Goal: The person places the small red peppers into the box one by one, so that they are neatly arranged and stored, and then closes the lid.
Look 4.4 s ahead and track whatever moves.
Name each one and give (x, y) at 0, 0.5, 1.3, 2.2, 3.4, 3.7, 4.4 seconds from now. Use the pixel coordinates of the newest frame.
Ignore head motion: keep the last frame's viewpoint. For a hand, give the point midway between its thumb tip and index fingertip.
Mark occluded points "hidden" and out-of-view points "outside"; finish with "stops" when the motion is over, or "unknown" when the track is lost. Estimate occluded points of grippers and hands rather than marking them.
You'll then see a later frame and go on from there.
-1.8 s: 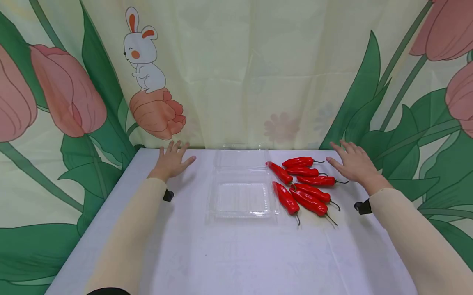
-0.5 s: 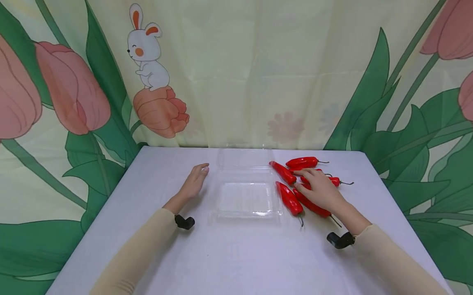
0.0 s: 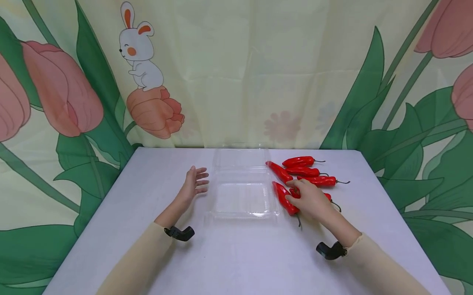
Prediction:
small red pepper: (285, 199) (285, 199) (285, 197) (288, 194) (289, 190) (284, 188) (269, 193)
left hand: (203, 168) (205, 180) (211, 190) stops
right hand: (289, 194) (287, 201) (286, 203) (292, 199) (294, 193) (289, 194) (276, 199)

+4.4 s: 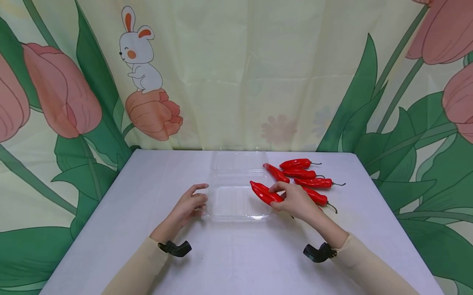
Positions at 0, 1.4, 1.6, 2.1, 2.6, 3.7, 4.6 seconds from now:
small red pepper: (266, 194) (241, 201) (238, 202) (233, 206) (230, 208) stops
right hand: (273, 200) (246, 206) (244, 206) (239, 208) (237, 210) (236, 205) (243, 192)

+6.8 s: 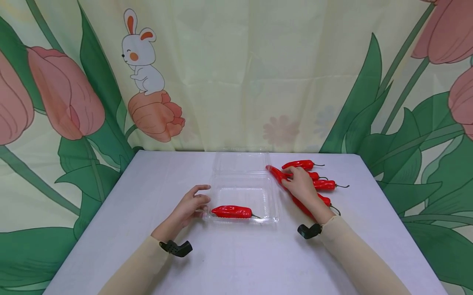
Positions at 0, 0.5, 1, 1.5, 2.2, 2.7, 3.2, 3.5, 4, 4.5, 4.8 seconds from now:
small red pepper: (279, 175) (279, 175) (280, 174) (282, 175) (286, 176) (289, 175) (292, 174) (293, 172) (294, 170) (290, 170) (285, 171)
right hand: (286, 179) (285, 181) (287, 179) (291, 175) (299, 173) (305, 173) (309, 172) (310, 171) (311, 168) (308, 169) (303, 169)

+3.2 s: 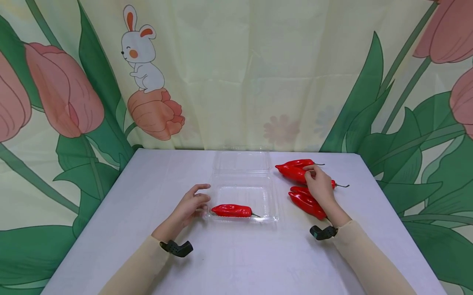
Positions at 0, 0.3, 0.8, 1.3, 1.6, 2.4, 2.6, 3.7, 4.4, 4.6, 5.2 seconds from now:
small red pepper: (293, 173) (293, 172) (294, 169) (290, 169) (286, 170) (272, 175) (268, 177) (258, 180) (247, 185) (246, 186) (243, 193)
right hand: (309, 171) (310, 171) (312, 167) (308, 168) (303, 168) (288, 172) (285, 173) (273, 176) (261, 180) (259, 181) (254, 188)

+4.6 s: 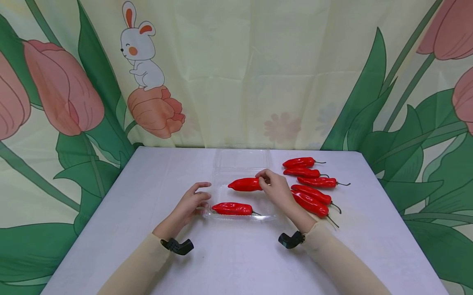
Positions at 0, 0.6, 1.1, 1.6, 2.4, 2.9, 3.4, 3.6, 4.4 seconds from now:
small red pepper: (246, 184) (244, 192) (238, 194) (234, 196) stops
right hand: (260, 180) (254, 186) (249, 190) (245, 193) (242, 196) (244, 191) (249, 188) (251, 188) (268, 186)

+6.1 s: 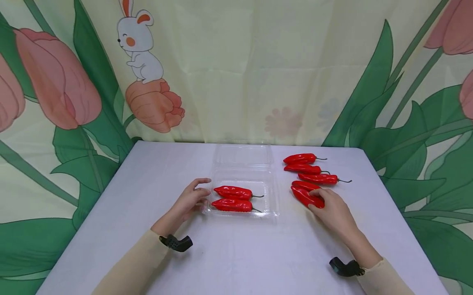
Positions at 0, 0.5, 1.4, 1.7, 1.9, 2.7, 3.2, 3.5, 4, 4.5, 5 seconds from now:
small red pepper: (308, 198) (309, 199) (309, 195) (307, 193) (305, 191) (292, 188) (280, 186) (273, 186) (269, 184) (265, 183) (261, 182)
right hand: (312, 204) (313, 206) (314, 203) (311, 198) (310, 197) (301, 192) (289, 189) (283, 188) (278, 187) (274, 185) (270, 184)

